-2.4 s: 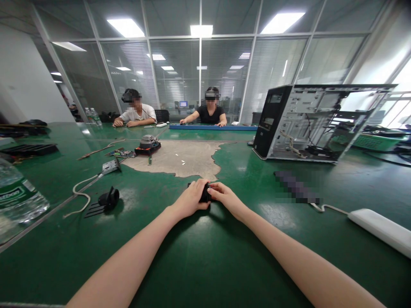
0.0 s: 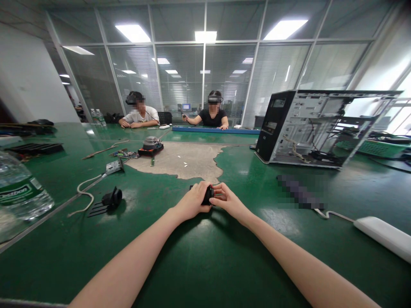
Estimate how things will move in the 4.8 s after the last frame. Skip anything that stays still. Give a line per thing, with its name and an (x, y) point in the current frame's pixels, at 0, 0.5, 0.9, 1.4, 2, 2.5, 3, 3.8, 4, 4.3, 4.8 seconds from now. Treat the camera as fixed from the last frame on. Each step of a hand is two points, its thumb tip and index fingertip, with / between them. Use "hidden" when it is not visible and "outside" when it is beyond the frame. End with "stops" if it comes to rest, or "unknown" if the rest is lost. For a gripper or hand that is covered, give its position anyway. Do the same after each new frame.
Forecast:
right hand: (211, 199)/(213, 191) (212, 195)/(211, 190) (212, 195)/(214, 191) (211, 194)/(214, 191) (212, 195)/(214, 191) (216, 190)/(216, 187) (209, 196)/(211, 192) (210, 193)/(211, 190) (209, 194)/(209, 191) (210, 195)/(211, 191) (210, 197)/(212, 191)

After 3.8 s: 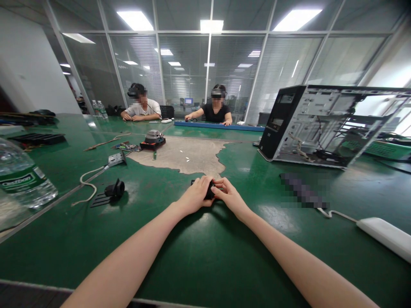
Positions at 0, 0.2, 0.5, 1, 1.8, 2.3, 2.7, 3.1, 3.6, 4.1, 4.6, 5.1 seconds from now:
right hand: (213, 188)/(214, 185) (212, 189)/(212, 186) (213, 190)/(214, 186) (214, 192)/(215, 186) (214, 189)/(214, 186) (212, 197)/(215, 188) (214, 192)/(214, 187) (214, 196)/(216, 189) stops

